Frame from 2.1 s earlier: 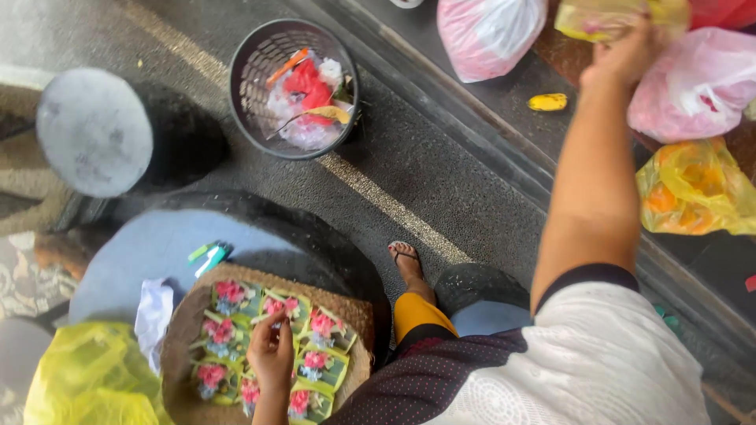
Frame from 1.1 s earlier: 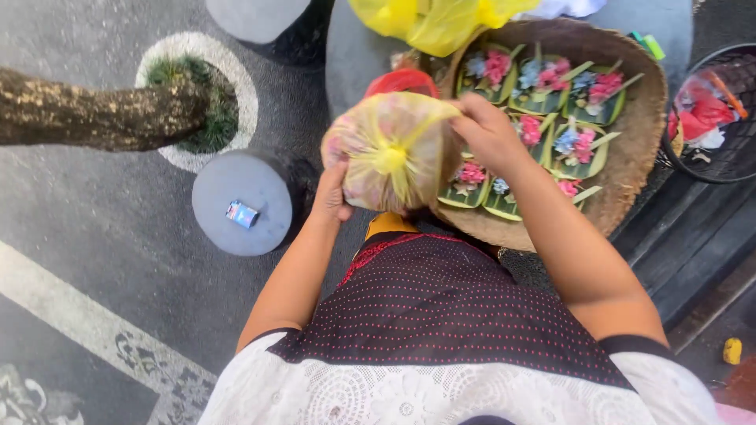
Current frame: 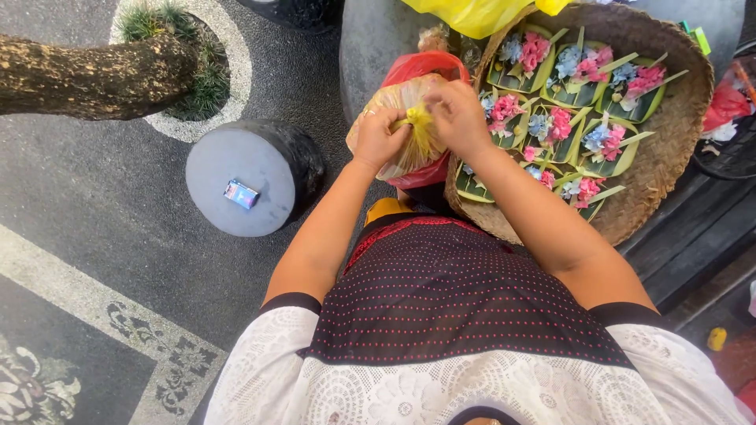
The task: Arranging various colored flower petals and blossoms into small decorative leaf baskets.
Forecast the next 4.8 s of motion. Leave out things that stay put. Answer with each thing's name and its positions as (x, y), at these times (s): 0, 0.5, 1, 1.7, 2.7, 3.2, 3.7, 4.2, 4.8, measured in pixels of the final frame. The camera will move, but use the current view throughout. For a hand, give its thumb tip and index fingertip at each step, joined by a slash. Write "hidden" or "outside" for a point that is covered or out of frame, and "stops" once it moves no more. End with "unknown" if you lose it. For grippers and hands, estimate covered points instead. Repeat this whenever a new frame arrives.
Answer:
yellow plastic bag of purple petals: (408, 124) (407, 116) (404, 116) (402, 117) (407, 118) (402, 113) (401, 115) (415, 109) (428, 113)
pinch of purple petals: hidden hidden hidden hidden hidden hidden hidden (438, 93) (504, 60)
left hand: (407, 126)/(405, 114) (409, 127)/(407, 120) (407, 129)/(404, 121) (414, 129)/(406, 117) (357, 148)/(357, 123) (378, 148)/(368, 139) (352, 137)/(336, 124) (371, 135)/(375, 115) (389, 147)/(381, 110)
right hand: (436, 101)/(431, 96) (419, 120)/(417, 116) (419, 119)/(421, 111) (421, 109)/(424, 105) (384, 163)/(375, 151) (423, 112)/(413, 83) (425, 105)/(416, 95) (446, 96)/(441, 87) (523, 63)/(516, 52)

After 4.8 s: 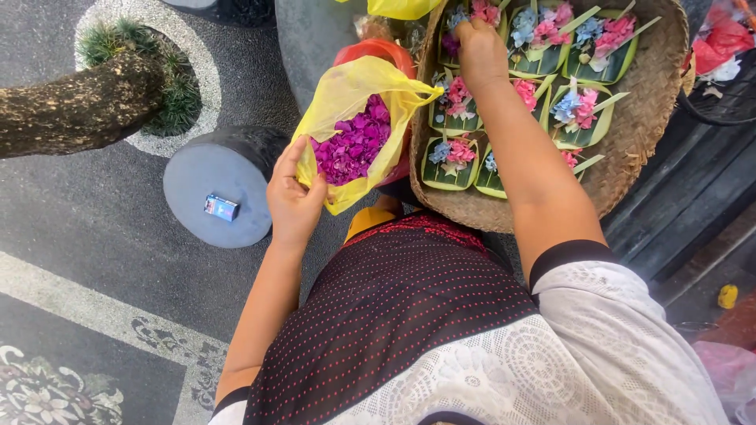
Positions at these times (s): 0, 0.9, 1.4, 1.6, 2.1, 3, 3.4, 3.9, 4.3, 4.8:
pinch of purple petals: hidden hidden (368, 118) (435, 96) (494, 48) (500, 50) stops
pinch of purple petals: hidden hidden hidden hidden hidden hidden (354, 116) (556, 54) stops
left hand: (321, 174)/(305, 138) (324, 164)/(301, 114) (331, 155)/(307, 106) (330, 151)/(303, 105) (329, 155)/(298, 108) (325, 163)/(302, 108) (328, 167)/(310, 109) (332, 159)/(309, 101) (329, 161)/(304, 105) (335, 161)/(315, 103)
right hand: (468, 46)/(458, 36) (359, 124)/(350, 115) (372, 123)/(365, 114) (445, 101)/(435, 92) (509, 52)/(505, 41) (369, 130)/(359, 121) (364, 121)/(356, 114) (558, 57)/(557, 50) (561, 59)/(560, 47) (413, 116)/(406, 110)

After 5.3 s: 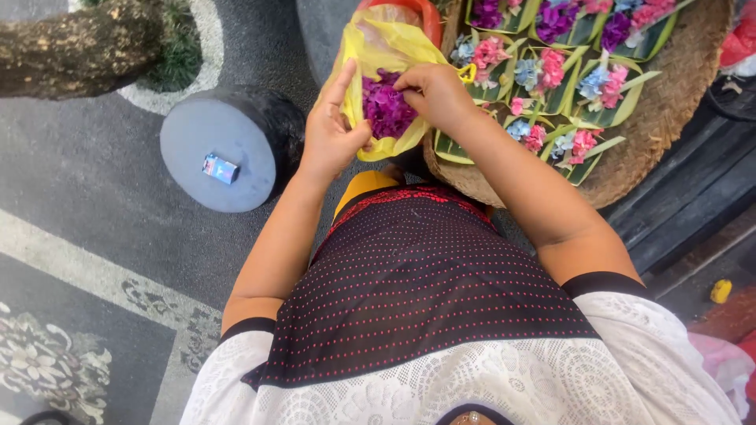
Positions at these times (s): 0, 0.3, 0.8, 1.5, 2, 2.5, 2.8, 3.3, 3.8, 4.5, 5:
yellow plastic bag of purple petals: (384, 92) (384, 82) (399, 80) (385, 63) (389, 81) (389, 78) (388, 79) (399, 80) stops
pinch of purple petals: (393, 89) (487, 73) (478, 79) (476, 73) stops
pinch of purple petals: hidden hidden hidden hidden (400, 90) (515, 90) (515, 88) (532, 83) stops
pinch of purple petals: hidden hidden hidden hidden hidden hidden hidden hidden (385, 88) (598, 96) (592, 94)
left hand: (368, 126)/(352, 62) (359, 116)/(341, 55) (367, 110)/(346, 48) (374, 119)/(364, 51) (371, 115)/(365, 49) (376, 110)/(362, 43) (371, 113)/(355, 47) (375, 123)/(363, 58) (372, 127)/(360, 61) (379, 116)/(365, 50) (376, 120)/(357, 55)
right hand: (405, 95)/(396, 86) (495, 75)/(489, 67) (485, 87)/(477, 67) (380, 79)/(369, 58) (415, 91)/(401, 79) (525, 84)/(519, 76) (530, 88)/(523, 82) (433, 99)/(421, 89) (393, 89)/(384, 78) (584, 96)/(586, 85) (597, 91)/(589, 84)

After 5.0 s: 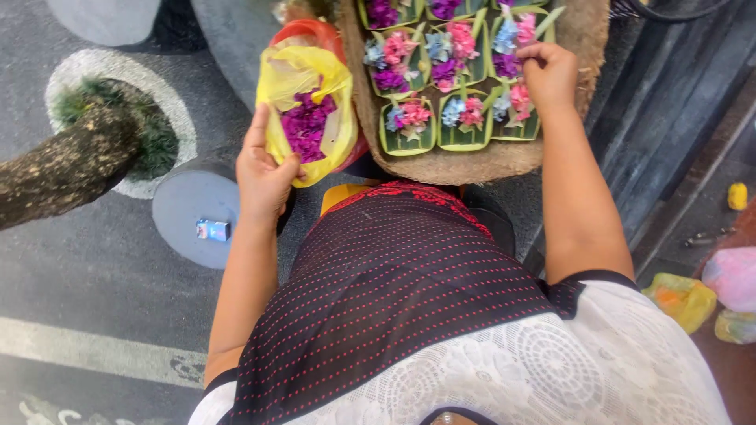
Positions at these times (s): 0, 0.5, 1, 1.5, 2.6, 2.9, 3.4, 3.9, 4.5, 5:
pinch of purple petals: hidden hidden (339, 118) (396, 133) stops
pinch of purple petals: hidden hidden hidden hidden (295, 125) (349, 122) (454, 129) stops
pinch of purple petals: hidden hidden hidden hidden hidden hidden hidden hidden (301, 108) (500, 121)
left hand: (297, 155)/(263, 103) (299, 161)/(266, 104) (293, 158)/(261, 104) (293, 157)/(263, 100) (289, 161)/(256, 106) (302, 152)/(272, 94) (302, 150)/(274, 90) (303, 148)/(272, 90) (294, 150)/(263, 92) (294, 148)/(263, 87)
right hand: (524, 59)/(515, 55) (289, 133)/(276, 115) (339, 117)/(337, 112) (404, 131)/(399, 123) (309, 128)/(302, 121) (355, 119)/(351, 115) (457, 124)/(458, 119) (340, 109)/(332, 105) (319, 110)/(314, 101) (500, 118)/(500, 109)

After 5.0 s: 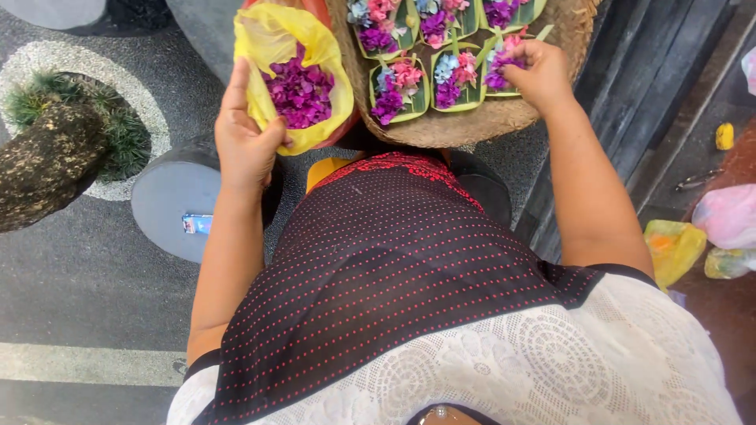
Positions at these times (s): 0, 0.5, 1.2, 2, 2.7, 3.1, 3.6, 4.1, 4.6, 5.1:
yellow plastic bag of purple petals: (295, 80) (301, 74) (295, 79) (295, 74) (298, 129) (592, 175) outside outside (701, 171) (701, 171)
pinch of purple petals: (501, 71) (498, 83) stops
left hand: (284, 121)/(243, 57) (288, 122)/(249, 54) (282, 124)/(241, 59) (288, 124)/(246, 65) (257, 179)/(226, 125) (619, 202)/(670, 162) (616, 117)/(633, 71) (587, 108)/(593, 66) (510, 95)/(507, 63) (309, 99)/(255, 78)
right hand: (500, 69)/(500, 60) (503, 78)/(502, 70) (421, 96)/(407, 93) (347, 80)/(343, 75) (347, 101)/(341, 56) (557, 174)/(565, 148) outside outside (711, 95)/(706, 102) (748, 130)/(751, 127)

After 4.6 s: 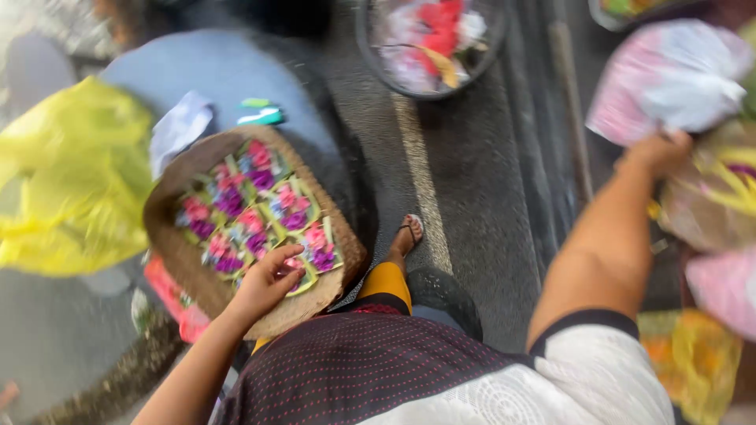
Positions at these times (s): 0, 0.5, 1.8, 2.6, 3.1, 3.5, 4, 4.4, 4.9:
white plastic bag of red petals: (667, 80) (570, 173) (180, 305) (146, 324) (127, 328) (145, 316) (116, 330) (130, 320) (113, 330)
crumpled grey paper: hidden hidden hidden hidden hidden hidden (146, 324) (184, 301) (154, 319)
left hand: (301, 274)/(302, 250) (226, 303)/(191, 306) (234, 305)/(229, 304) (180, 318)/(169, 315) (152, 326)/(149, 326) (178, 333)/(182, 319) (135, 338)/(141, 331) (146, 339)/(153, 334) (146, 339)/(147, 323)
right hand: (661, 122)/(661, 130) (654, 178)/(655, 172) (176, 306)/(166, 306) (168, 303)/(159, 303) (160, 314)/(151, 316) (175, 328)/(175, 326) (157, 334)/(153, 335) (186, 290)/(182, 286) (152, 304)/(143, 307)

